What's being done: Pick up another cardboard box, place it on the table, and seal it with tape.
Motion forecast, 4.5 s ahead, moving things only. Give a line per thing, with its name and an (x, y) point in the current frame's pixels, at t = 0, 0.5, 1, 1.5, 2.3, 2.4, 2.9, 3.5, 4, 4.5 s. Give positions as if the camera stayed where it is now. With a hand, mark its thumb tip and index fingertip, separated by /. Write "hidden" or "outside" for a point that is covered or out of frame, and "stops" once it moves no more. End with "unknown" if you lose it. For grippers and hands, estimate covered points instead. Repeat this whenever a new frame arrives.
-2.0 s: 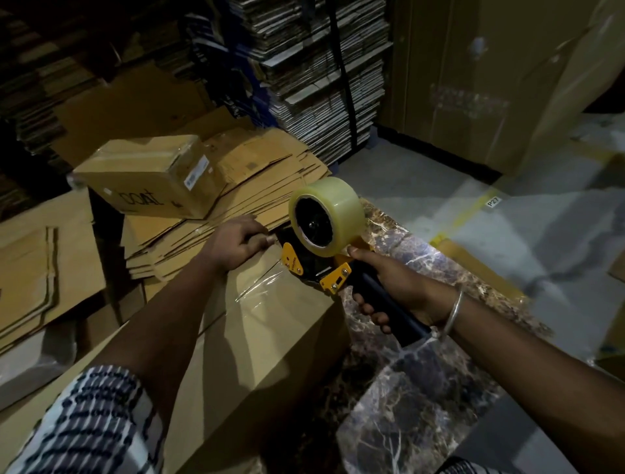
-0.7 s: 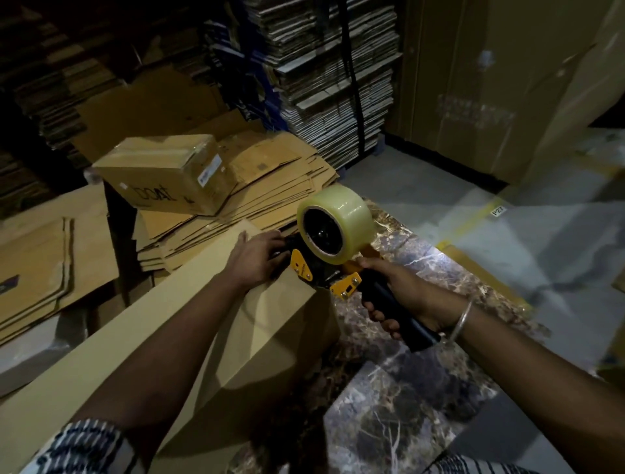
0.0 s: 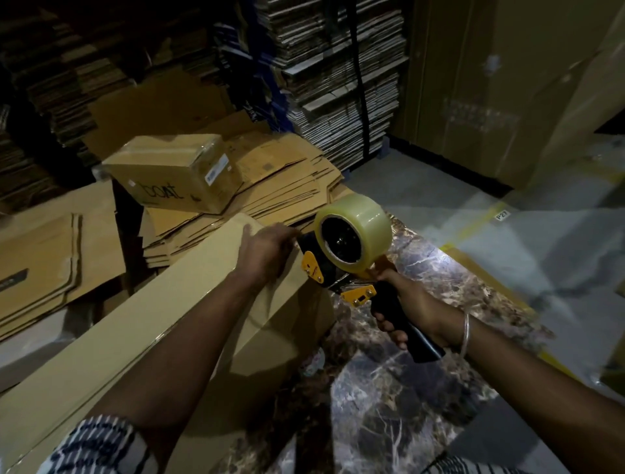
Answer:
yellow and black tape dispenser with tape roll: (353, 276) (341, 270) (376, 326) (385, 286) (381, 303) (382, 301) (381, 299) (383, 285) stops
long plain cardboard box: (166, 352) (163, 341) (152, 322) (151, 337) (186, 348) (190, 346) (186, 348) (175, 360) (178, 354) (183, 349)
left hand: (292, 240)/(299, 235) (296, 242)/(296, 241) (272, 235)/(273, 237) (294, 276)/(292, 250) (330, 306)/(332, 287) (338, 300)/(333, 291) (323, 276)/(330, 273) (295, 264)/(262, 241) (295, 263)/(264, 242) (249, 250)/(248, 237)
right hand: (375, 275)/(380, 310) (362, 265)/(365, 300) (379, 337)/(378, 347) (393, 305)/(412, 327) (388, 319)/(400, 314) (385, 318)/(399, 313) (376, 300)/(394, 277) (303, 283)/(295, 259) (307, 249)/(297, 260) (269, 237)/(271, 237)

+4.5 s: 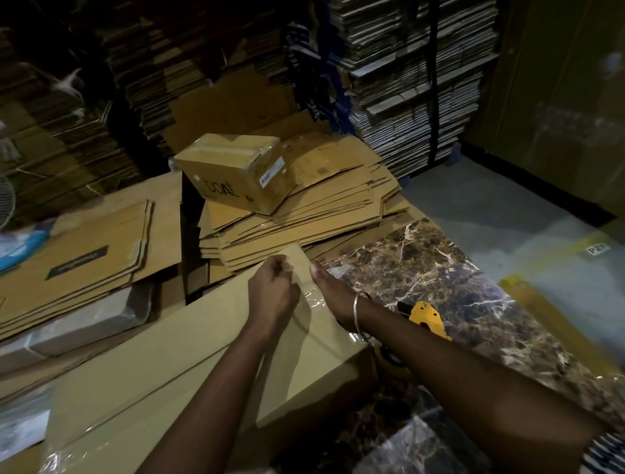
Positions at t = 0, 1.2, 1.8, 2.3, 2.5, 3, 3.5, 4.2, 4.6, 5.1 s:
long plain cardboard box: (210, 366) (237, 361) (239, 379) (221, 386) (220, 388) (202, 401) (189, 408) (189, 420) (185, 427) (181, 433)
left hand: (286, 273)/(287, 258) (313, 248)/(297, 253) (312, 257)/(309, 249) (319, 250)/(317, 240) (300, 267)/(297, 249) (230, 396)/(222, 351) (182, 442)/(175, 386) outside/(117, 421) outside/(87, 443) outside
right hand: (307, 264)/(310, 259) (317, 292)/(324, 274) (309, 296)/(315, 300) (309, 299)/(318, 301) (309, 304)/(319, 306) (310, 308)/(316, 289) (301, 332)/(317, 301) (271, 359)/(290, 312) (228, 386)/(256, 338) (163, 442)/(172, 394)

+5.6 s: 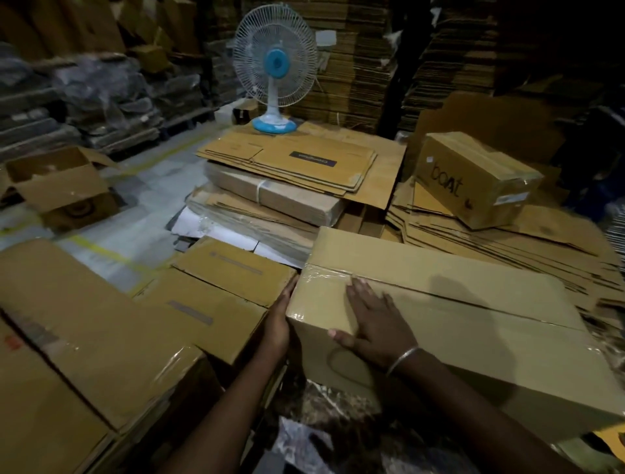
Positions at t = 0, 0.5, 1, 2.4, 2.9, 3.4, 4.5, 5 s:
long plain cardboard box: (444, 323) (454, 321) (448, 323) (454, 322) (446, 321) (443, 304) (485, 323) outside
left hand: (289, 291)/(299, 281) (293, 289)/(311, 302) (333, 246)/(328, 238) (334, 251)/(327, 232) (332, 244)/(319, 238) (343, 287)/(317, 294) (464, 291)/(436, 283) outside/(593, 274)
right hand: (329, 328)/(349, 279) (314, 343)/(317, 280) (325, 301)/(335, 268) (332, 301)/(348, 283) (344, 304)/(356, 288) (413, 309)/(416, 303) (534, 339)/(544, 360) outside

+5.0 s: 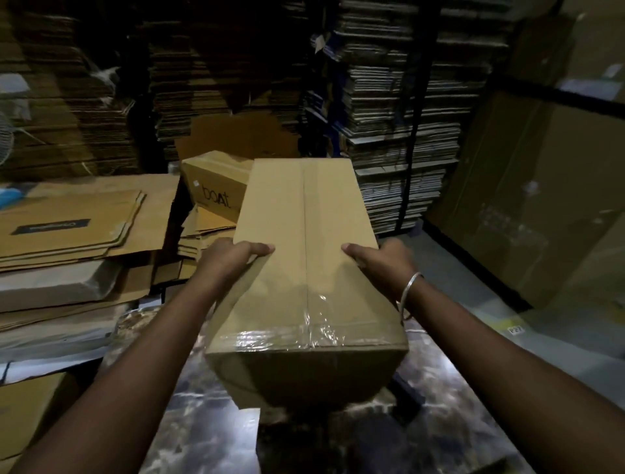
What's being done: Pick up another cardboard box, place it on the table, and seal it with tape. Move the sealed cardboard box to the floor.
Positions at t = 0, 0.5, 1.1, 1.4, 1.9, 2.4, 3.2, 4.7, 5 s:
long plain cardboard box: (306, 259) (486, 235) (543, 260) (522, 311) (480, 358) (469, 367) (490, 347) hidden hidden
left hand: (276, 245)/(256, 251) (465, 223)/(431, 232) (528, 263)/(504, 261) (511, 327)/(491, 324) (476, 385)/(453, 370) (465, 396)/(442, 380) (493, 363)/(478, 359) (149, 437)/(158, 430) outside/(35, 466)
right hand: (344, 244)/(359, 256) (522, 219)/(535, 232) (574, 259)/(581, 271) (546, 311)/(564, 324) (510, 371)/(511, 368) (502, 382)/(500, 373) (513, 366)/(510, 366) (208, 408)/(212, 414) (108, 429)/(114, 434)

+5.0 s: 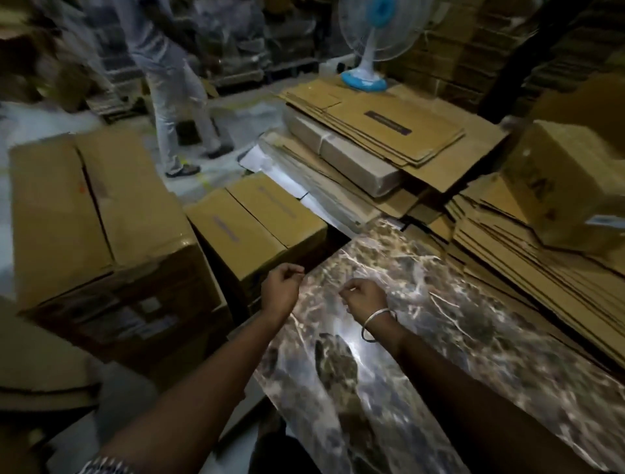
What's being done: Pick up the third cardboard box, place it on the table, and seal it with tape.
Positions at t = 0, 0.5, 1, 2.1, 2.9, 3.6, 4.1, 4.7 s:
yellow-brown cardboard box with blue printed stripes: (254, 223) (248, 211) (253, 221) (323, 167) (476, 338) (451, 345) (449, 343) (456, 381)
left hand: (300, 273)/(305, 274) (256, 237)/(245, 235) (247, 248)/(220, 263) (282, 185)/(266, 200) (398, 329)/(370, 306) (382, 326)/(359, 280) (438, 335)/(431, 297) (470, 360)/(470, 330)
right hand: (340, 295)/(340, 300) (298, 222)/(301, 224) (287, 218)/(309, 216) (366, 163)/(399, 172) (515, 395)/(579, 430) (475, 401)/(525, 377) (459, 405)/(494, 374) outside

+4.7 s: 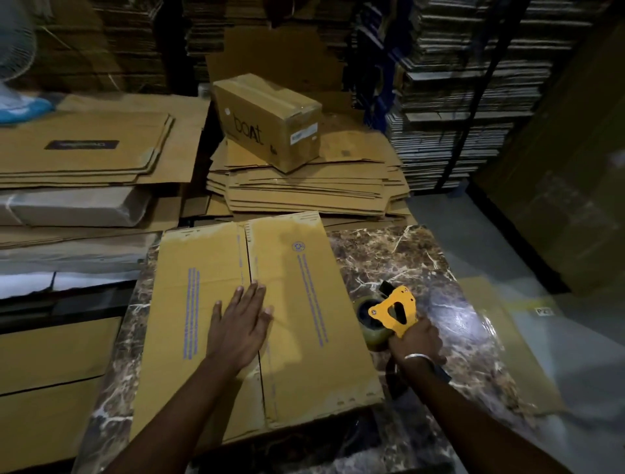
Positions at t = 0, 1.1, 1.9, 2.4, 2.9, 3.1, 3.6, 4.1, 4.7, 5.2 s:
yellow and black tape dispenser with tape roll: (396, 316) (366, 239) (305, 281) (302, 282) (305, 280) (306, 279) (302, 272) (296, 270) (287, 273) (272, 281)
left hand: (267, 309)/(260, 284) (278, 328)/(269, 296) (249, 278)/(271, 297) (260, 278)/(281, 299) (261, 287)/(266, 300) (264, 284)/(275, 312) (263, 291)/(264, 297) (261, 284)/(262, 289) (252, 284)/(255, 287) (230, 269)/(235, 272)
right hand: (392, 337)/(418, 330) (357, 268)/(357, 279) (316, 292)/(300, 324) (312, 294)/(299, 327) (315, 291)/(299, 325) (314, 289)/(296, 322) (312, 284)/(295, 319) (309, 282)/(296, 315) (300, 284)/(292, 318) (276, 292)/(275, 328)

